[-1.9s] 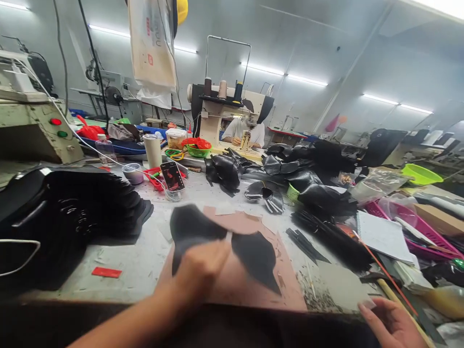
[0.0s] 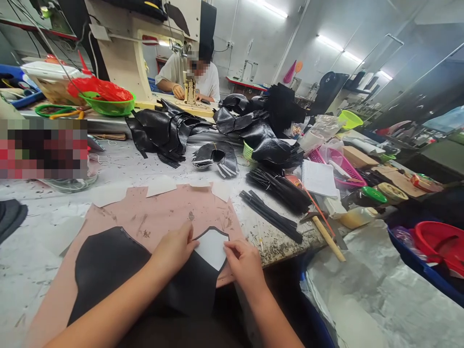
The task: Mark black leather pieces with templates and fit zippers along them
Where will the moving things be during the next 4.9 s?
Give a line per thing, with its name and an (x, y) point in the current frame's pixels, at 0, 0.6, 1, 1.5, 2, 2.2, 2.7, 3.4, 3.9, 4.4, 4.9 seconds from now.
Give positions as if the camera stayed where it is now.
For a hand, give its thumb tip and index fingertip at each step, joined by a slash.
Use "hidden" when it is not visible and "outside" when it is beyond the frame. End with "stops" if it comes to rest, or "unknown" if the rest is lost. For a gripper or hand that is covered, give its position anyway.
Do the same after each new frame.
black leather piece: (149, 276) (149, 276) (149, 276) (149, 276) (158, 283) (157, 280) (165, 277) (173, 297) stops
white template patch: (221, 190) (221, 190) (221, 190) (221, 190) (221, 190) (221, 190) (219, 195) (100, 288) (61, 300) (108, 281) (115, 275)
left hand: (194, 240)/(190, 240) (194, 240)/(189, 240) (195, 239)/(191, 241) (194, 240)/(193, 241) (179, 252)/(193, 247) (174, 254)/(184, 252) (127, 333)/(142, 283) (86, 286)/(89, 295) (69, 293)/(77, 293) (106, 280)/(113, 284) (111, 276)/(126, 273)
right hand: (228, 247)/(221, 246) (228, 246)/(220, 244) (228, 244)/(221, 243) (219, 242)/(209, 238) (215, 265)/(207, 257) (223, 272)/(215, 271) (227, 191)/(223, 184) (136, 266)/(148, 253) (100, 304)/(111, 290) (150, 265)/(144, 269) (156, 259)/(148, 261)

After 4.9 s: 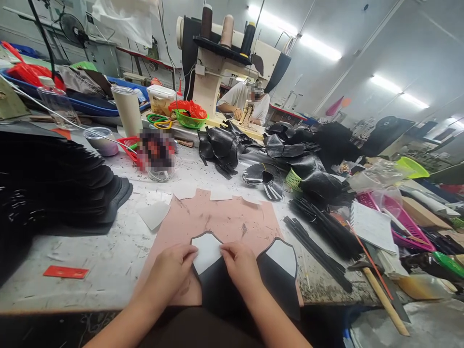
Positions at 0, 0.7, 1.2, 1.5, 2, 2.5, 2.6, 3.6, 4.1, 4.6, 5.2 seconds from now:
black leather piece: (236, 285) (236, 285) (236, 285) (236, 285) (236, 285) (236, 285) (246, 271) (236, 243) (232, 232) (237, 220) (228, 226)
white template patch: (207, 251) (207, 251) (207, 251) (207, 250) (203, 252) (207, 250) (200, 223) stops
left hand: (194, 251)/(199, 253) (196, 252)/(200, 254) (197, 251)/(200, 253) (196, 251)/(199, 255) (192, 259)/(199, 254) (195, 266)/(194, 257) (192, 265)/(192, 254) (176, 258)/(178, 252) unknown
right hand: (224, 249)/(216, 249) (225, 249)/(217, 247) (223, 249)/(216, 247) (224, 249)/(218, 248) (212, 249)/(207, 236) (207, 291)/(198, 277) (216, 289)/(209, 286) (264, 248)/(261, 236) (280, 270)/(272, 261) (312, 235)/(309, 234) (319, 233)/(316, 234)

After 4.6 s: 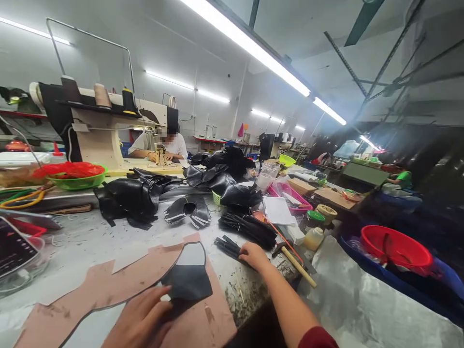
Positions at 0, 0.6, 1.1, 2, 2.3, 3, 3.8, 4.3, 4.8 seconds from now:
black leather piece: (160, 290) (153, 306) stops
black zipper: hidden hidden (325, 223) (256, 288) (239, 284) (220, 309) (169, 316) outside outside
black zipper: hidden hidden (325, 226) (259, 296) (239, 290) (222, 317) (158, 330) outside outside
black zipper: hidden (245, 252) (325, 224) (258, 292) (239, 287) (221, 314) (235, 293) (252, 257) (252, 267)
left hand: (180, 311)/(184, 304) (246, 275)/(240, 265) (247, 267)/(241, 262) (253, 278)/(251, 282) (234, 293)/(237, 299) (216, 317)/(210, 317) (194, 324)/outside outside outside
right hand: (242, 255)/(240, 255) (247, 249)/(245, 252) (325, 219)/(325, 218) (264, 284)/(253, 280) (248, 297)/(235, 294) (220, 305)/(226, 304) (267, 253)/(269, 242) (252, 258)/(247, 246) (233, 283)/(227, 266)

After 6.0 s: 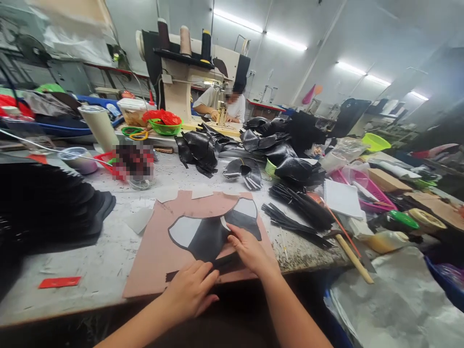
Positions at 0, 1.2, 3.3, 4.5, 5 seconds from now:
black leather piece: (218, 230) (223, 232) (176, 263) (215, 231) (214, 239)
black zipper: (210, 265) hidden (224, 257) (224, 257) (192, 265)
black zipper: (210, 272) hidden (223, 269) stops
left hand: (212, 291)/(216, 277) (218, 245)/(222, 239) unknown
right hand: (231, 236)/(226, 228) (219, 256)/(205, 251) (196, 322)/(171, 280) (201, 248)/(203, 258) (200, 263)/(201, 261)

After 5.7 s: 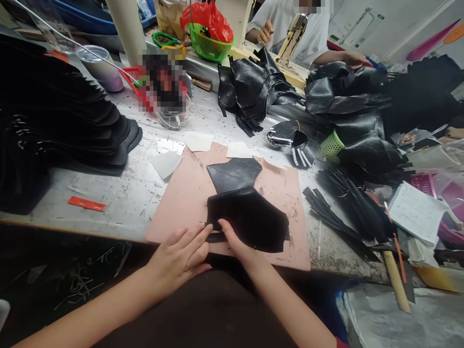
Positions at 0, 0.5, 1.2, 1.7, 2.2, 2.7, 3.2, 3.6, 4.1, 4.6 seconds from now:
black leather piece: (244, 208) (243, 203) (242, 201) (241, 201) (241, 199) (240, 198) (239, 195) (239, 195) (243, 208) (246, 212)
black zipper: (216, 231) (235, 230) (242, 233) (243, 235) (243, 230) (244, 229) (247, 227) (251, 228) (229, 242) (237, 250)
left hand: (211, 259)/(207, 248) (219, 255)/(217, 236) (230, 256)/(222, 228) (228, 255)/(230, 228) (232, 254)/(232, 228) (234, 255)/(236, 227) (241, 256)/(240, 228) (240, 253)/(246, 226) (243, 239)/(242, 238) (250, 247)/(242, 260)
right hand: (221, 224)/(223, 219) (258, 222)/(260, 215) (259, 227)/(260, 229) (259, 229)/(258, 230) (257, 223)/(255, 212) (257, 221)/(255, 213) (255, 217)/(256, 214) (256, 220)/(257, 215) (257, 241)/(255, 226) (265, 247)/(258, 235)

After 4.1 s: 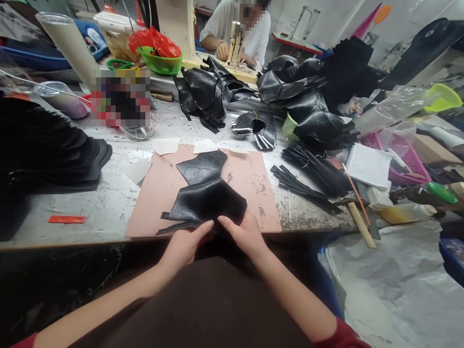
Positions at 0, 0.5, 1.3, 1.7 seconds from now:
left hand: (210, 219)/(212, 219) (219, 224)/(216, 238) (227, 233)/(221, 233) (227, 232)/(222, 220)
right hand: (220, 217)/(221, 206) (229, 221)/(224, 213) (233, 225)/(231, 227) (233, 228)/(232, 232)

